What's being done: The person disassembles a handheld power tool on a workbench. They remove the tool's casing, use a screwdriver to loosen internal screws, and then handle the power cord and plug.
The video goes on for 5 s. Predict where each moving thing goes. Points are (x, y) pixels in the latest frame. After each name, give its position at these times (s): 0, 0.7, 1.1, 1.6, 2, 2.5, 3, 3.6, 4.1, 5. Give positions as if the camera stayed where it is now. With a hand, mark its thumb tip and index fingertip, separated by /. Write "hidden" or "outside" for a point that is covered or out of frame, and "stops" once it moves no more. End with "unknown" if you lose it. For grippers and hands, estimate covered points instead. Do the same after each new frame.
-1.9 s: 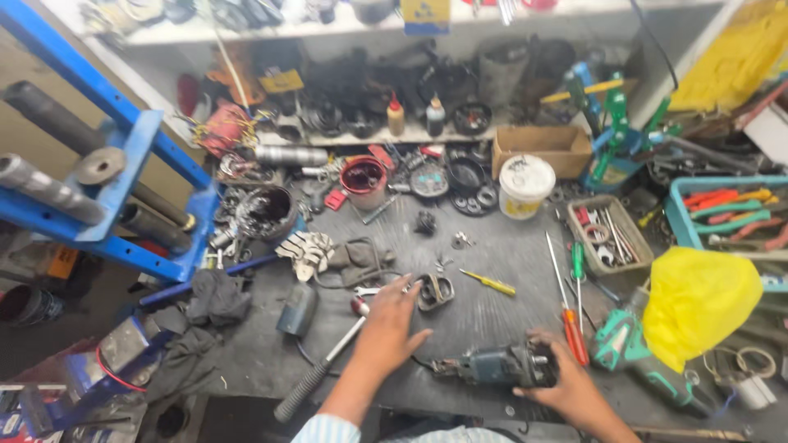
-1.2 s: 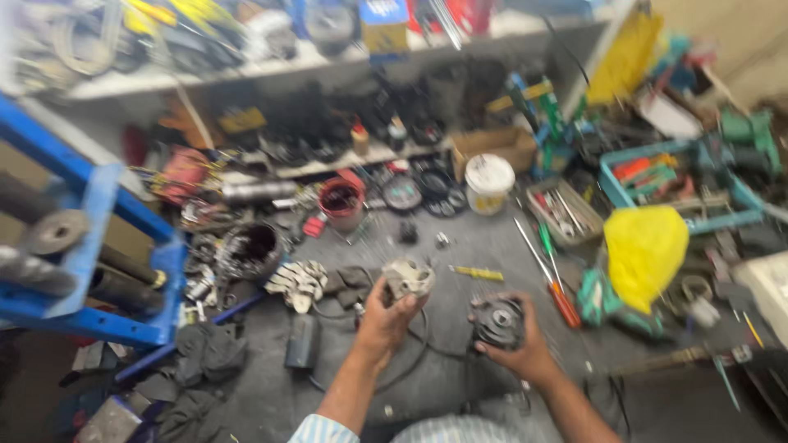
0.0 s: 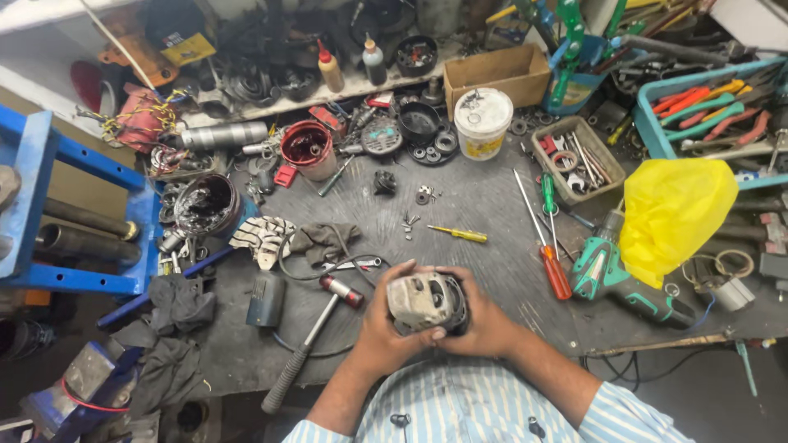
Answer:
blue corded angle grinder body: (451, 308) (439, 319) (426, 322) hidden hidden hidden (437, 313) (472, 316) (431, 323) (445, 333)
grey metal gear housing: (417, 300) (414, 308) (400, 314) (410, 317) (398, 326) (410, 328) (480, 284) (515, 283) (477, 311) (474, 333)
left hand: (444, 336)/(409, 265) (429, 350)/(414, 270) (422, 354)/(405, 285) (413, 359)/(410, 284) (408, 365)/(398, 298) (421, 368)/(407, 301) (449, 370)/(419, 268) (461, 353)/(451, 304) (410, 273)/(400, 263) (447, 302)/(439, 294)
right hand: (438, 342)/(444, 270) (419, 345)/(416, 295) (411, 350)/(413, 298) (412, 351)/(410, 300) (412, 363)/(414, 312) (418, 366)/(417, 317) (452, 337)/(443, 278) (502, 321)/(499, 263) (464, 343)/(473, 291) (462, 361)/(464, 307)

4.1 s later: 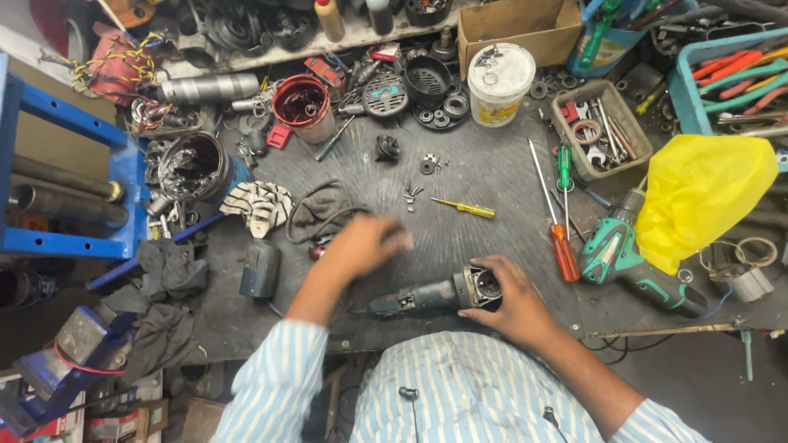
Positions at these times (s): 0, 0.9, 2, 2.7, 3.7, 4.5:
blue corded angle grinder body: (431, 295) (445, 306) (432, 305) stops
grey metal gear housing: (480, 285) (475, 308) (492, 320) stops
long orange-handled screwdriver: (554, 219) (554, 219) (553, 218) (563, 343) (590, 353) (582, 347)
small metal screw: hidden (443, 269) (452, 304) (469, 336) (490, 326) (493, 328)
left hand: (412, 244)/(402, 232) (450, 276)/(441, 267) (458, 312)/(457, 302) (461, 341)/(464, 334) (488, 332)/(493, 331) (498, 333)/(519, 339)
right hand: (464, 316)/(477, 264) (461, 334)/(467, 281) (549, 246)/(564, 207) (600, 358)/(591, 331) (634, 372)/(632, 349) (622, 360)/(617, 345)

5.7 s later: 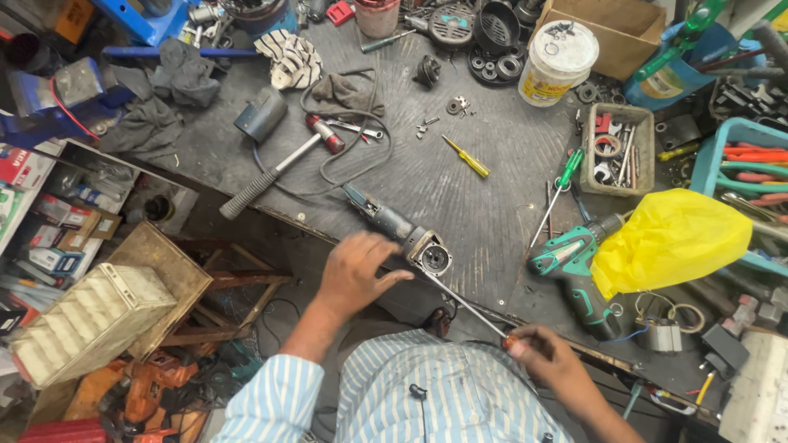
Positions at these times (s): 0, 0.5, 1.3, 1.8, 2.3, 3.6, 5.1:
long orange-handled screwdriver: (488, 322) (493, 315) (486, 314) (493, 311) (498, 309) (485, 315) (488, 309)
left hand: (409, 279)/(397, 247) (409, 267)/(428, 213) (409, 266)/(433, 215) (421, 269)/(430, 211) stops
right hand: (514, 358)/(521, 344) (518, 331)/(517, 330) (510, 350)/(508, 347) (515, 330)/(512, 326) (523, 341)/(534, 326) (509, 349)/(519, 334) (512, 341)/(519, 328)

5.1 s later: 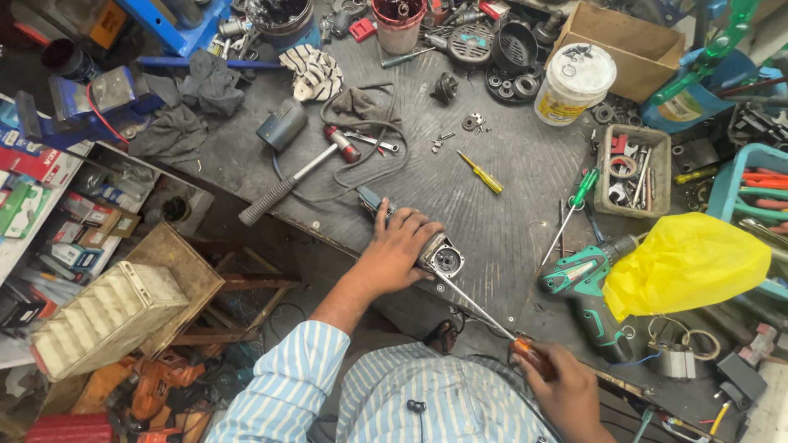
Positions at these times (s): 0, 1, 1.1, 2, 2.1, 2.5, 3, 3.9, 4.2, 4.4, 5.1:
right hand: (521, 360)/(529, 346) (519, 360)/(531, 347) (520, 352)/(513, 351) (522, 362)/(514, 360) (521, 362)/(517, 358) (517, 354)/(527, 342) (513, 359)/(522, 347) (518, 361)/(530, 350) (511, 355)/(518, 347) (525, 343)/(515, 357) (513, 349)/(515, 341)

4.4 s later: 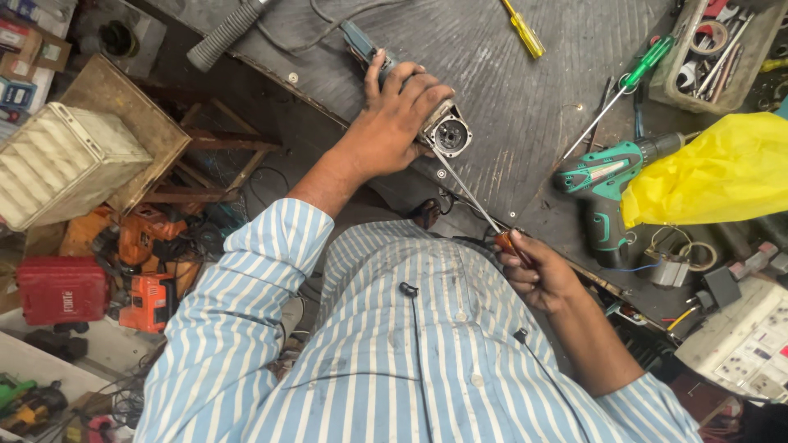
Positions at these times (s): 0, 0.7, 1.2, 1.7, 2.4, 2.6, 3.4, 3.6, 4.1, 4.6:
blue corded angle grinder body: (394, 78) (395, 76) (392, 76) (383, 57) (391, 54) (409, 62) (430, 65) stops
grey metal gear housing: (447, 130) (449, 126) (446, 124) (436, 114) (453, 102) (457, 109) (472, 105) stops
long orange-handled screwdriver: (488, 218) (491, 216) (492, 221) (492, 215) (544, 218) (553, 202) (543, 197) (542, 202) (532, 198) (509, 194)
small metal screw: hidden hidden hidden hidden hidden hidden outside outside outside (459, 102)
left hand: (428, 152)/(450, 90) (426, 151)/(447, 88) (427, 153)/(443, 88) (414, 140)/(435, 89) (411, 127)/(455, 77) (418, 152)/(449, 89) outside outside outside (443, 97)/(452, 92)
right hand: (518, 233)/(503, 245) (505, 239)/(508, 231) (502, 254)/(514, 239) (507, 234)/(512, 227) (568, 240)/(543, 246) (573, 229)/(550, 229) (557, 230)/(541, 229) (552, 231)/(539, 232) (541, 230)/(534, 226) (520, 228)/(524, 219)

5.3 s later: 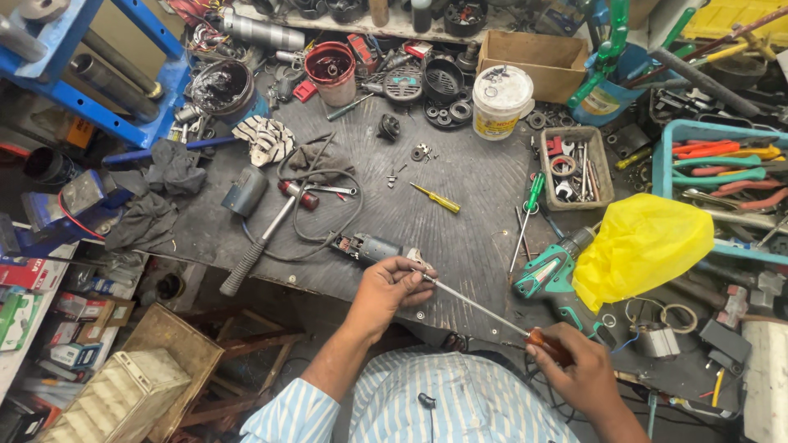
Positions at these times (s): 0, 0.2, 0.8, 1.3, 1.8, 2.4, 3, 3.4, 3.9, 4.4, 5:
blue corded angle grinder body: (378, 250) (378, 250) (378, 250) (373, 254) (371, 255) (366, 258) (359, 256) stops
grey metal gear housing: (421, 265) (421, 265) (421, 265) (417, 270) (415, 272) (407, 279) (400, 282) stops
long orange-handled screwdriver: (510, 325) (507, 326) (515, 297) (512, 300) (499, 304) (497, 322) (492, 324) (488, 330) (491, 330) (491, 324) (491, 318)
small metal screw: (417, 272) (417, 265) (432, 252) (425, 255) (418, 257) hidden hidden hidden hidden hidden hidden
left hand: (418, 272)/(423, 269) (421, 268)/(426, 266) (433, 249)/(432, 248) (422, 224)/(426, 254) (418, 238)/(420, 254) (420, 292)/(417, 259) (427, 302)/(411, 262) (425, 303)/(412, 265) (426, 303)/(412, 263) (428, 302)/(411, 257) (427, 301)/(409, 243)
right hand: (531, 351)/(543, 337) (530, 349)/(531, 341) (542, 320)/(547, 309) (537, 322)/(544, 311) (518, 334)/(533, 313) (513, 343)/(520, 334) (512, 350)/(522, 336) (513, 350)/(511, 355) (512, 347)/(511, 355) (519, 352)/(524, 342) (522, 346)/(526, 333)

